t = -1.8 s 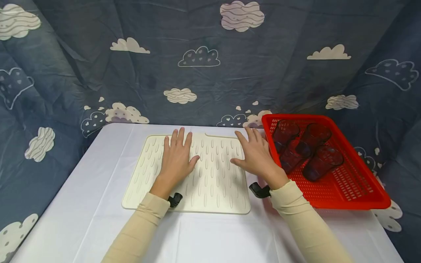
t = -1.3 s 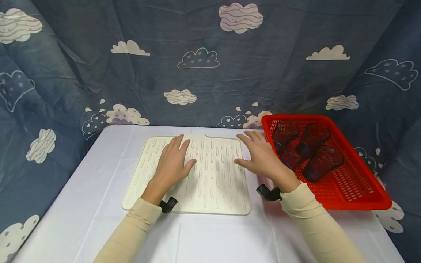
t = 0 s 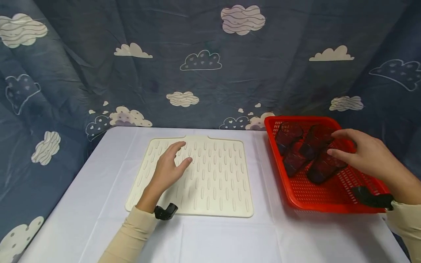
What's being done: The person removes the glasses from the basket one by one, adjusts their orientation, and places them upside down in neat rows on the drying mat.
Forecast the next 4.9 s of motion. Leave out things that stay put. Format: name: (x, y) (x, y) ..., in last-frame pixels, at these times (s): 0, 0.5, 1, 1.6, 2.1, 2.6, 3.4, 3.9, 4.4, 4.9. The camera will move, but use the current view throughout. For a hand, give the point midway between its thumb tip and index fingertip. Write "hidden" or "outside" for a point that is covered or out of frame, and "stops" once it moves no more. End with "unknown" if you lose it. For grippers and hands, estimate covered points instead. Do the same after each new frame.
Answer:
blue tinted drinking glass: (326, 167) (326, 167) (328, 166) (327, 166) (343, 164) (371, 145) (374, 127) (349, 120) (301, 113) (251, 120)
left hand: (195, 150) (205, 149) (206, 152) (207, 153) (209, 155) (210, 155) (207, 157) (205, 158) (200, 157) (202, 155)
right hand: (332, 144) (341, 157) (334, 160) (325, 163) (346, 158) (377, 135) (380, 112) (351, 103) (306, 101) (258, 106)

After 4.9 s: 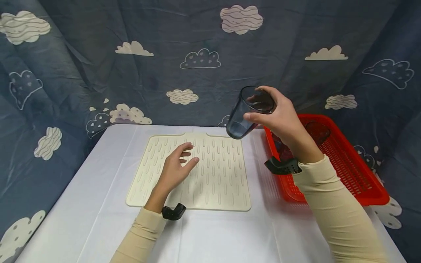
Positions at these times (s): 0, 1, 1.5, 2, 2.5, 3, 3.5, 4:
blue tinted drinking glass: (249, 112) (203, 128) (201, 134) (192, 140) (189, 139) (192, 139) (192, 135) (177, 125)
left hand: (202, 150) (202, 144) (197, 147) (186, 147) (181, 143) (183, 141) (181, 133) (170, 120)
right hand: (256, 102) (208, 122) (212, 127) (213, 135) (212, 137) (214, 139) (214, 139) (233, 140)

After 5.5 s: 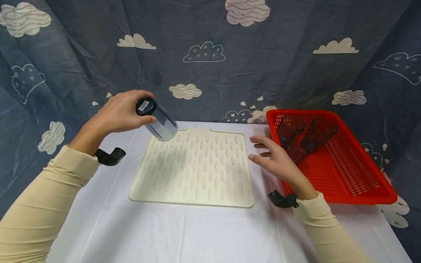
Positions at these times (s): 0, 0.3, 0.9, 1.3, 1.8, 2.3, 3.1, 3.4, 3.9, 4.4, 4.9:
blue tinted drinking glass: (157, 120) (155, 123) (156, 129) (159, 131) stops
left hand: (161, 109) (161, 112) (162, 118) (165, 120) (164, 122) (165, 124) (166, 124) (167, 124) (166, 122) (161, 119) (179, 127)
right hand: (256, 147) (252, 149) (250, 150) (249, 152) (249, 153) (251, 154) (252, 155) (253, 156) (264, 156) (284, 153) (306, 157)

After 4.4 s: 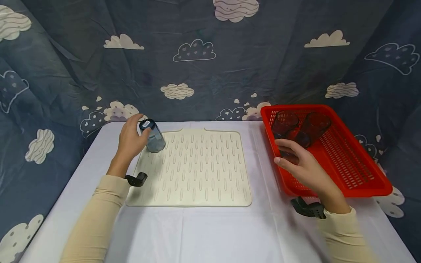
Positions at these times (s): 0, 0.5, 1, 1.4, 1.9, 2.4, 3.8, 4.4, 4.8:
left hand: (154, 121) (172, 129) (184, 140) (190, 147) (192, 150) (194, 152) (186, 155) (188, 156) (189, 158)
right hand: (279, 150) (301, 153) (301, 143) (301, 136) (298, 137) (295, 138) (297, 145) (294, 148) (293, 146)

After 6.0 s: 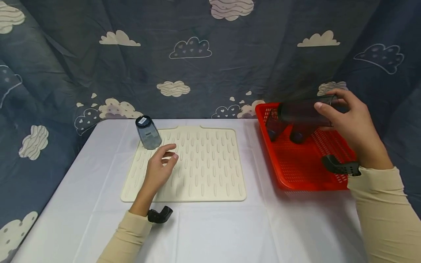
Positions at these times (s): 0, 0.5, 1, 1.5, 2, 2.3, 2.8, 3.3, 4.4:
blue tinted drinking glass: (309, 111) (293, 104) (271, 105) (245, 111) (223, 120) (217, 123) (204, 132) (198, 139) (192, 147)
left hand: (183, 151) (180, 148) (183, 146) (184, 144) (187, 142) (185, 142) (184, 143) (183, 145) (185, 150)
right hand: (323, 101) (311, 93) (289, 95) (262, 99) (240, 110) (234, 113) (223, 121) (215, 127) (208, 135)

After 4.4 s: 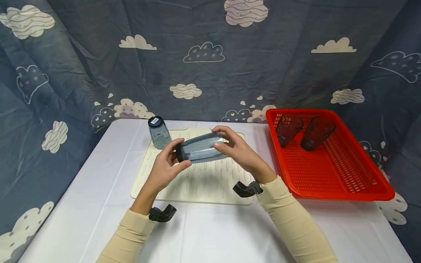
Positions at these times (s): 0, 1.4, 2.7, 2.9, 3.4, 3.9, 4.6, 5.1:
blue tinted drinking glass: (201, 148) (201, 133) (213, 127) (214, 127) (215, 129) (210, 124) (194, 123) (193, 129)
left hand: (194, 151) (200, 124) (217, 115) (219, 115) (220, 117) (216, 113) (201, 112) (203, 119)
right hand: (217, 138) (220, 138) (225, 136) (227, 136) (227, 138) (233, 140) (247, 155) (243, 161)

